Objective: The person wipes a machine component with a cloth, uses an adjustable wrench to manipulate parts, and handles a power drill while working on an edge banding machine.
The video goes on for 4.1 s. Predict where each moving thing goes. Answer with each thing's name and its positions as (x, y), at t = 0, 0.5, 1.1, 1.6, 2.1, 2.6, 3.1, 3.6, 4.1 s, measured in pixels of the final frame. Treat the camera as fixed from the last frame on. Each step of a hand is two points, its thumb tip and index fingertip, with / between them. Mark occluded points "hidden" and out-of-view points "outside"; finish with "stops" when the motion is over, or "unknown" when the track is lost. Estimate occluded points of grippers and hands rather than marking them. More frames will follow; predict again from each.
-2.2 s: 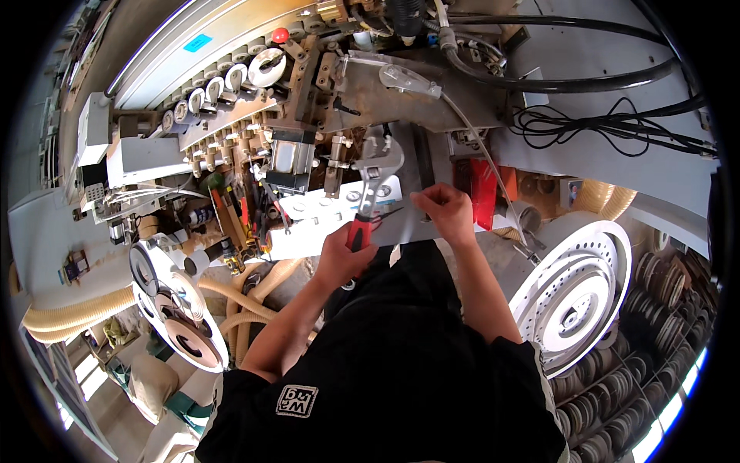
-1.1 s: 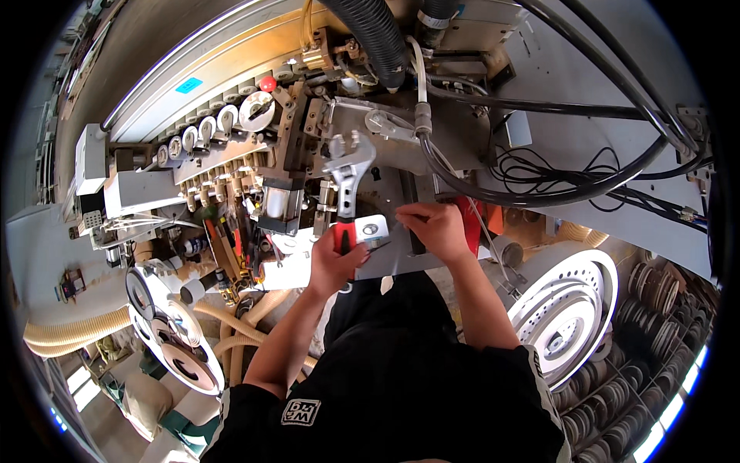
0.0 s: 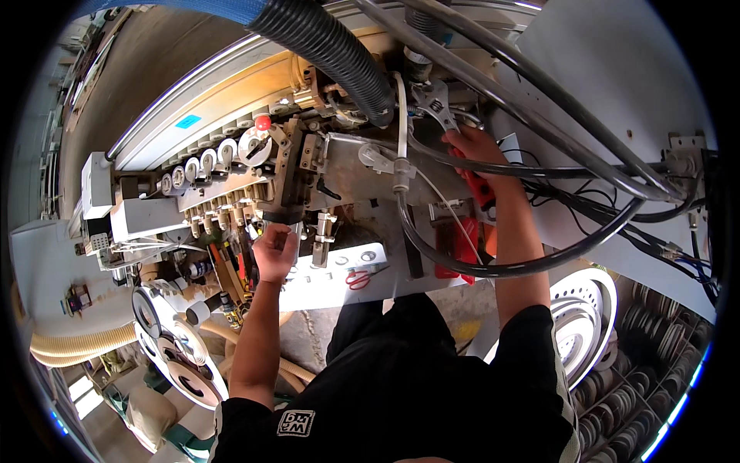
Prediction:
adjustable wrench with red and black handle: (458, 141) (447, 144) (443, 147) (439, 148) (436, 150) (445, 143) (441, 233) (374, 306) (320, 333)
left hand: (292, 234)/(289, 233) (294, 237)/(290, 235) (294, 236)/(290, 236) (294, 235)/(290, 236) (294, 234)/(290, 234) (291, 233)/(287, 232) (289, 227)/(287, 227) (382, 333)/(382, 331) (322, 358)/(321, 348)
right hand: (448, 131)/(445, 143) (437, 125)/(437, 141) (433, 129)/(431, 144) (429, 129)/(428, 145) (427, 129)/(426, 146) (436, 128)/(438, 145) (442, 223)/(430, 233) (388, 311)/(382, 303) (378, 319)/(380, 317)

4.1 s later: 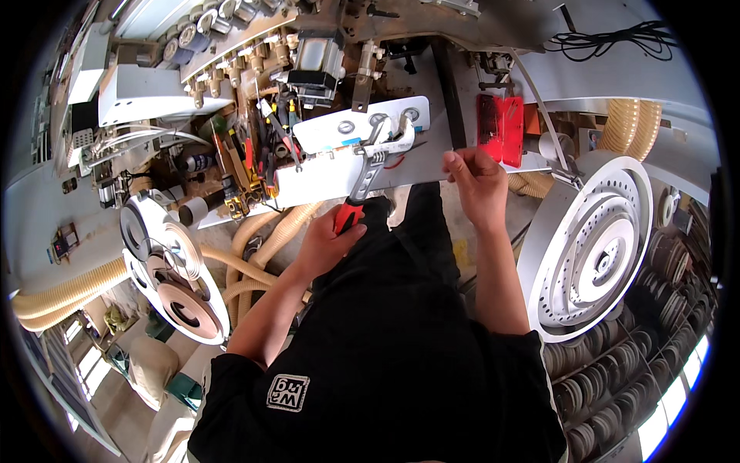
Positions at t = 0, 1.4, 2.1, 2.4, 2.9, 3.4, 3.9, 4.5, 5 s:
adjustable wrench with red and black handle: (358, 194) (355, 231) (362, 248) (353, 234) (355, 235) (352, 230) (351, 206) (334, 219) (343, 233)
small white cigarette-like stick: hidden (416, 191) (408, 191) (404, 190) (398, 190) (385, 181) (361, 182) (363, 187) (365, 192)
left hand: (362, 229)/(358, 218) (338, 272)/(336, 257) (344, 281)/(344, 266) (337, 280)/(342, 266) (341, 279)/(344, 266) (344, 272)/(345, 254) (349, 261)/(351, 244) (333, 271)/(333, 257) (340, 281)/(341, 264)
right hand: (446, 158)/(446, 158) (401, 196)/(397, 186) (436, 130)/(435, 133) (391, 173)/(379, 173) (365, 195)/(366, 183) (362, 172)/(369, 163) (337, 172)/(343, 163) (353, 156)/(352, 137) (338, 178)/(334, 167)

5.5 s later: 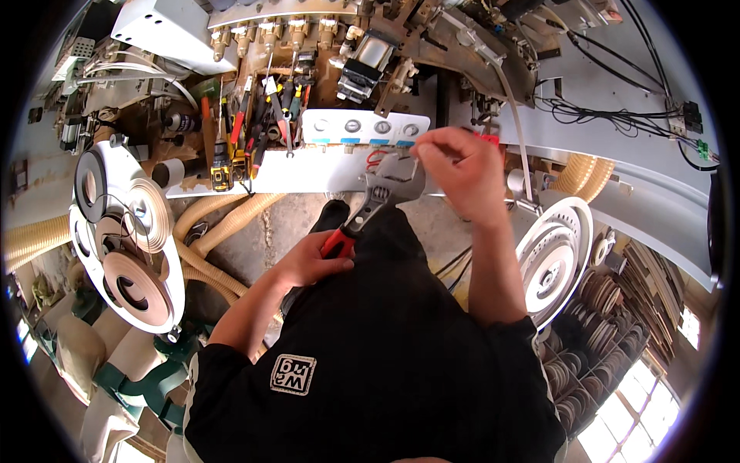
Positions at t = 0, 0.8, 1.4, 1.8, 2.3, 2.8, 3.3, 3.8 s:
adjustable wrench with red and black handle: (360, 220) (360, 220) (336, 219) (344, 216) (354, 208) (364, 225) (351, 208) (339, 202)
left hand: (353, 269)/(350, 257) (354, 268)/(350, 255) (336, 271)/(335, 260) (341, 260)/(338, 248) (335, 242)/(331, 229) (340, 257)/(332, 245) (342, 246)/(338, 232) (341, 246)/(339, 233)
right hand: (426, 149)/(422, 145) (425, 142)/(422, 137) (418, 155)/(413, 151) (417, 147)/(411, 142) (418, 165)/(427, 167) (417, 200)/(426, 196) (405, 204)/(407, 209) (415, 188)/(416, 191)

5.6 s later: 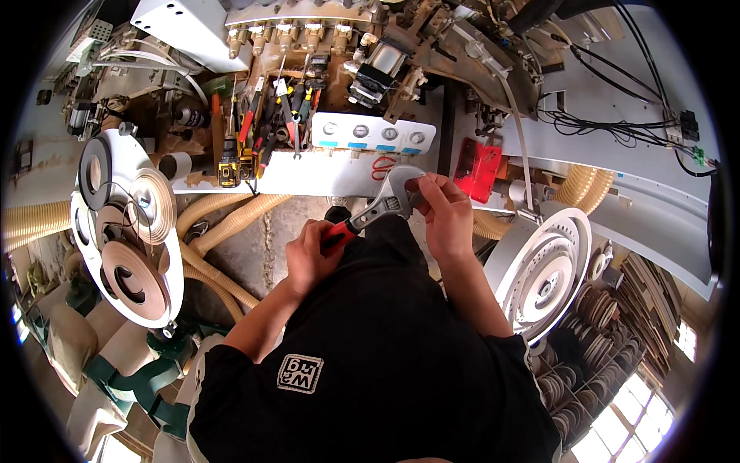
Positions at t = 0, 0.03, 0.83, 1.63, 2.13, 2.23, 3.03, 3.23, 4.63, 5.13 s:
adjustable wrench with red and black handle: (361, 220) (361, 220) (362, 212) (350, 209) (362, 216) (362, 218) (337, 223) (274, 167) (241, 120) (241, 120)
left hand: (341, 244)/(329, 226) (341, 244)/(329, 226) (343, 234)/(328, 220) (338, 238)/(326, 218) (347, 243)/(336, 223) (346, 244)/(335, 225) (326, 252)/(313, 233) (278, 208)/(261, 195) (315, 191)/(315, 184) (258, 165)/(246, 161)
right hand: (426, 181)/(418, 179) (426, 181)/(419, 179) (426, 175)/(425, 174) (446, 166)/(436, 177) (417, 170)/(416, 165) (416, 170)/(414, 165) (411, 160)/(406, 162) (418, 179)/(420, 194) (360, 207)/(358, 206) (372, 218)/(373, 215)

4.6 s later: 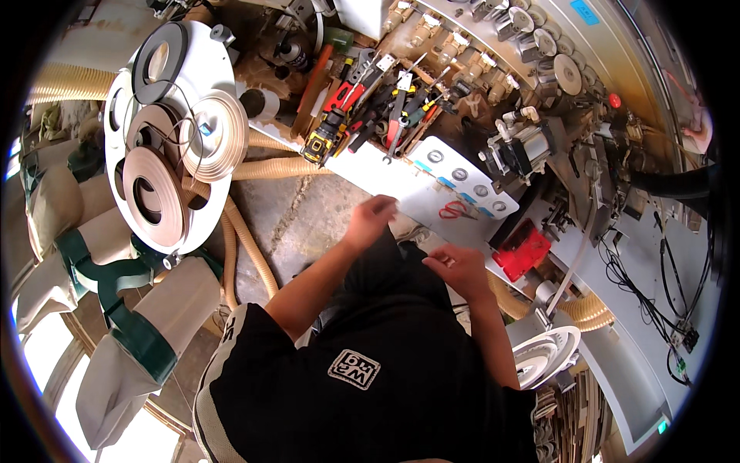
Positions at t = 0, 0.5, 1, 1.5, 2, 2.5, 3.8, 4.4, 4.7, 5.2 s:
yellow and black cordless drill: (324, 137) (322, 139) (332, 214) (342, 285) (344, 272) (367, 271) (428, 206) (408, 205) (440, 235) (469, 226)
left hand: (394, 210)/(395, 201) (342, 142)/(331, 131) (342, 198)/(339, 182) (360, 264)/(359, 248) (376, 280)/(375, 271) (384, 280)/(386, 273) (417, 206)/(418, 193) (392, 207)/(399, 195) (423, 238)/(428, 226) (460, 229)/(461, 212)
right hand: (435, 257)/(432, 254) (438, 270)/(438, 266) (453, 224)/(449, 222) (473, 197)/(462, 180) (489, 209)/(480, 208) (491, 235)/(485, 223) (399, 360)/(401, 357) (376, 344)/(369, 344) (373, 336)/(361, 335) (456, 299)/(466, 300)

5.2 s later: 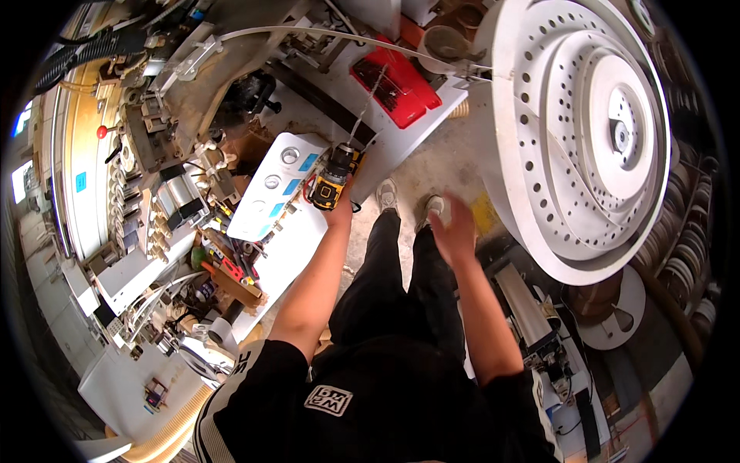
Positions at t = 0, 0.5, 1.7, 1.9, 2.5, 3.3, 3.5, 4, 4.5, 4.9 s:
small white cigarette-like stick: hidden hidden (534, 328) (553, 335) hidden hidden hidden hidden hidden hidden
left hand: (350, 179)/(333, 173) (334, 232)/(320, 217) (537, 330)/(534, 323) (561, 333)/(558, 328) (587, 353)/(585, 348) (581, 383)/(578, 382) (593, 380)/(590, 378) (563, 315)/(564, 309) (529, 328)/(527, 324) (420, 297)/(409, 292)
right hand: (433, 213)/(447, 192) (407, 165)/(409, 156) (565, 373)/(565, 373) (566, 372)/(567, 373) (554, 367)/(556, 369) (564, 364)/(562, 370) (566, 363)/(563, 368) (574, 372)/(571, 371) (532, 302)/(531, 292) (528, 315)/(524, 304)

